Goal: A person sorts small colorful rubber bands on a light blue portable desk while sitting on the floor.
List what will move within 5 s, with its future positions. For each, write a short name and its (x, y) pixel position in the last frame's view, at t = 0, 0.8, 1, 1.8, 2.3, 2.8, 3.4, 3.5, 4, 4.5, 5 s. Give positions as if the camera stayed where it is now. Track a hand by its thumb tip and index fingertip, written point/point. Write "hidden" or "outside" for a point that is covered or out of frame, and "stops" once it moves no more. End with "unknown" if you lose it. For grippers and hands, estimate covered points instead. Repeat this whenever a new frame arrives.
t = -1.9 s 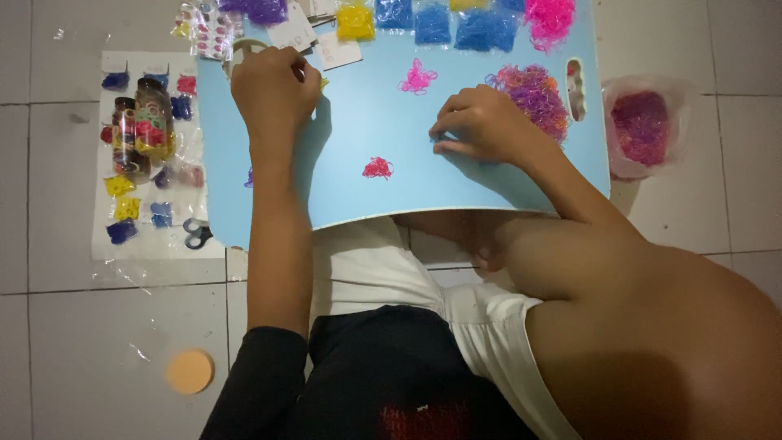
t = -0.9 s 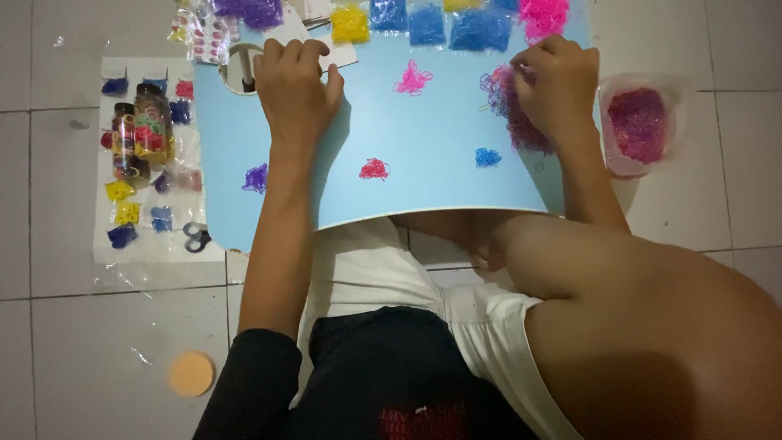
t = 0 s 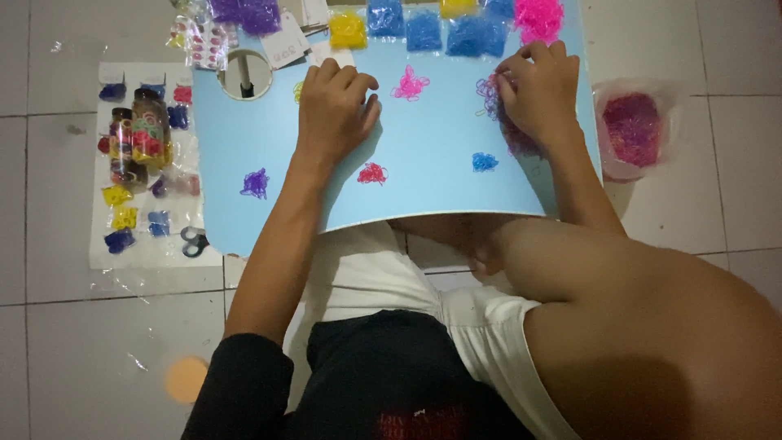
left hand: (371, 91)/(373, 85) (386, 100)/(386, 86) (390, 94)/(389, 78) (385, 88)/(376, 75) (384, 94)/(377, 80) (398, 101)/(393, 86) (396, 99)/(392, 85) (397, 99)/(393, 85) (392, 107)/(396, 97) (390, 99)/(392, 83) (392, 100)/(392, 88)
right hand: (502, 76)/(502, 69) (631, 89)/(636, 75) (580, 101)/(582, 91) (516, 154)/(519, 149) (518, 146)/(519, 142) (525, 141)/(524, 138) (497, 125)/(498, 117) (470, 114)/(472, 106) (445, 95)/(439, 83) (408, 106)/(402, 88) (493, 109)/(481, 90)

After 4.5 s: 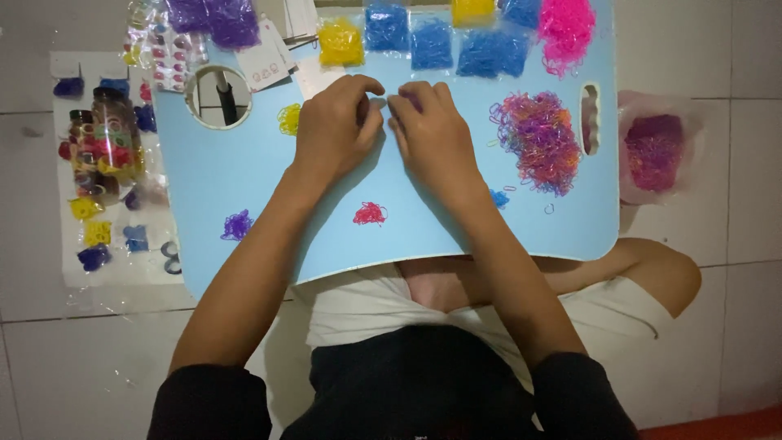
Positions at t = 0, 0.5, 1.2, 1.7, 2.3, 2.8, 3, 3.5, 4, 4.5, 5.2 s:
left hand: (376, 110)/(379, 91) (378, 110)/(378, 96) (381, 113)/(382, 97) (439, 174)/(450, 127) (431, 173)/(443, 120) (425, 169)/(436, 105) stops
right hand: (397, 120)/(391, 99) (498, 133)/(485, 113) (515, 187)/(514, 183) (528, 168)/(525, 160) (556, 169)/(553, 160) (561, 176)/(559, 165) (569, 176)/(569, 166) (570, 220)/(568, 202) (545, 202)/(554, 189) (540, 190)/(547, 184) (558, 190)/(561, 189)

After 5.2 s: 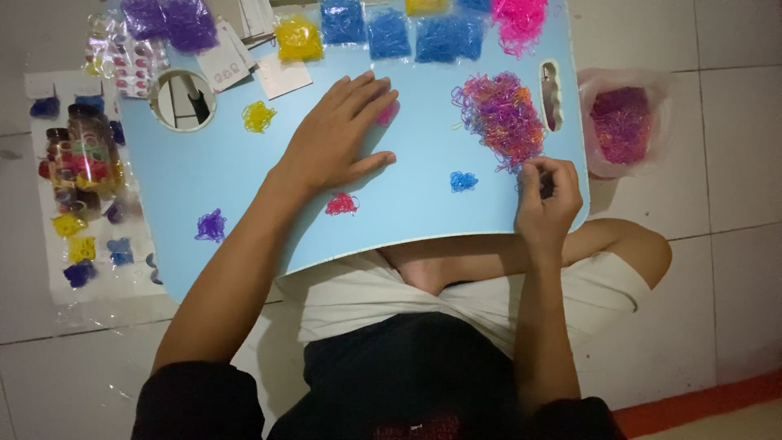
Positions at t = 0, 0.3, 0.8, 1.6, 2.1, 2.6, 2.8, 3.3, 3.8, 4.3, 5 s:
left hand: (392, 156)/(395, 94) (394, 157)/(395, 93) (391, 157)/(393, 92) (387, 163)/(381, 148) (389, 160)/(397, 112) (370, 134)/(367, 122) (371, 134)/(368, 119) (372, 134)/(370, 119) (372, 134)/(368, 119) (372, 133)/(370, 118) (366, 135)/(366, 120)
right hand: (527, 167)/(529, 166) (520, 170)/(524, 168) (495, 184)/(492, 165) (475, 183)/(479, 171) (492, 189)/(496, 176) (530, 193)/(536, 185) (533, 186)/(539, 177) (540, 168)/(542, 165) (552, 175)/(555, 173) (438, 203)/(438, 194) (321, 212)/(313, 205)

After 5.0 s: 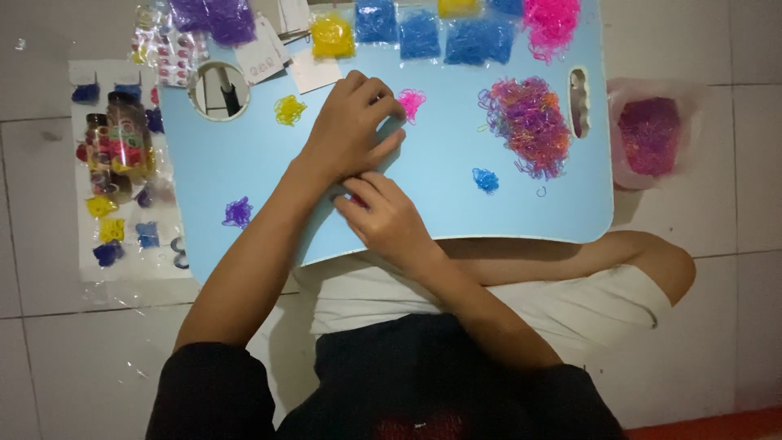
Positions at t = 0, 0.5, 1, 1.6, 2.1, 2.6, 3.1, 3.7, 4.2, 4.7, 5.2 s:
small pile of red rubber bands: (357, 200) (384, 205) stops
single purple rubber band: (541, 191) (541, 191) (541, 191) (543, 188) (532, 192) (385, 198) (337, 196) (271, 188) hidden hidden hidden
left hand: (396, 133)/(397, 118) (398, 132)/(399, 116) (399, 130)/(399, 113) (376, 196)/(379, 188) (360, 203)/(359, 197) (366, 217)/(362, 201) (335, 205)/(336, 195) (267, 193)/(269, 190) (234, 199)/(235, 191) (259, 199)/(253, 194) (269, 205)/(255, 179)
right hand: (348, 205)/(341, 198) (387, 215)/(380, 197) (541, 191)/(557, 183) (545, 184)/(544, 189) (531, 187)/(534, 195) (386, 200)/(384, 201) (340, 202)/(339, 192) (432, 145)/(432, 139) (430, 155)/(428, 149) (420, 164)/(417, 157) (426, 158)/(422, 155)

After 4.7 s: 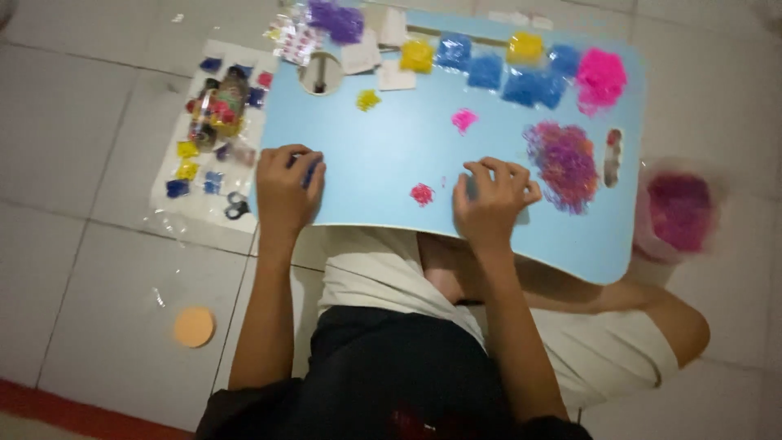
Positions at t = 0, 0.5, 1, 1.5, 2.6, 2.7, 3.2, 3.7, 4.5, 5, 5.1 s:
left hand: (322, 164)/(320, 158) (328, 173)/(325, 147) (323, 173)/(326, 160) (325, 162)/(321, 137) (482, 145)/(478, 137) (444, 133)/(438, 130) (366, 96)/(363, 92) (380, 96)/(382, 88) (462, 118)/(452, 119) stops
right hand: (465, 175)/(464, 166) (471, 172)/(469, 166) (469, 173)/(468, 168) (453, 189)/(463, 208) (447, 199)/(459, 212) (447, 195)/(454, 211) (453, 190)/(457, 204) (453, 189)/(457, 202) (451, 189)/(459, 198) (586, 200)/(588, 194) (591, 202)/(593, 195)

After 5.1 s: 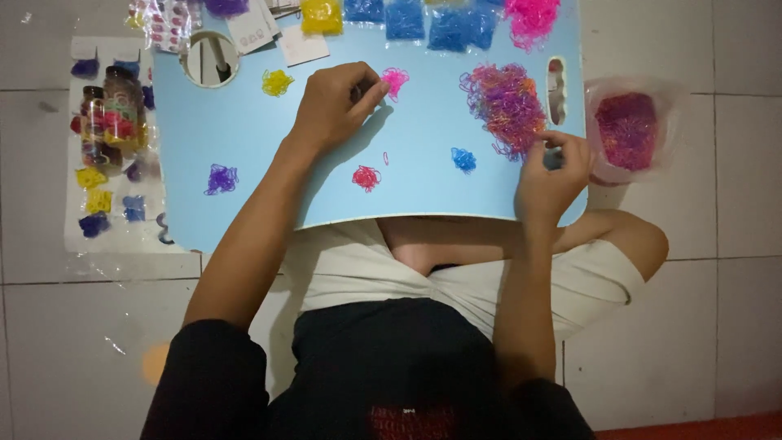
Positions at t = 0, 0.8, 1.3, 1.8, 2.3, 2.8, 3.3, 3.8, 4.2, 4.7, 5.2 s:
single pinkish-red rubber band: (386, 158) (386, 158) (386, 158) (386, 158) (417, 196) (395, 165) hidden hidden hidden hidden hidden
left hand: (386, 87)/(375, 89) (383, 168)/(389, 124) (395, 159)/(382, 130) (398, 139)/(380, 127) (400, 131)/(378, 123) (393, 136)/(381, 123) (394, 134)/(382, 123) (389, 137)/(380, 127) (389, 134)/(379, 124) stops
right hand: (537, 147)/(538, 139) (531, 149)/(532, 143) (555, 151)/(554, 137) (463, 214)/(473, 188) (420, 199)/(424, 197) (400, 172)/(398, 163) outside (483, 323)/(497, 327) (490, 90)/(495, 81) (512, 64)/(508, 51) (496, 75)/(494, 66)

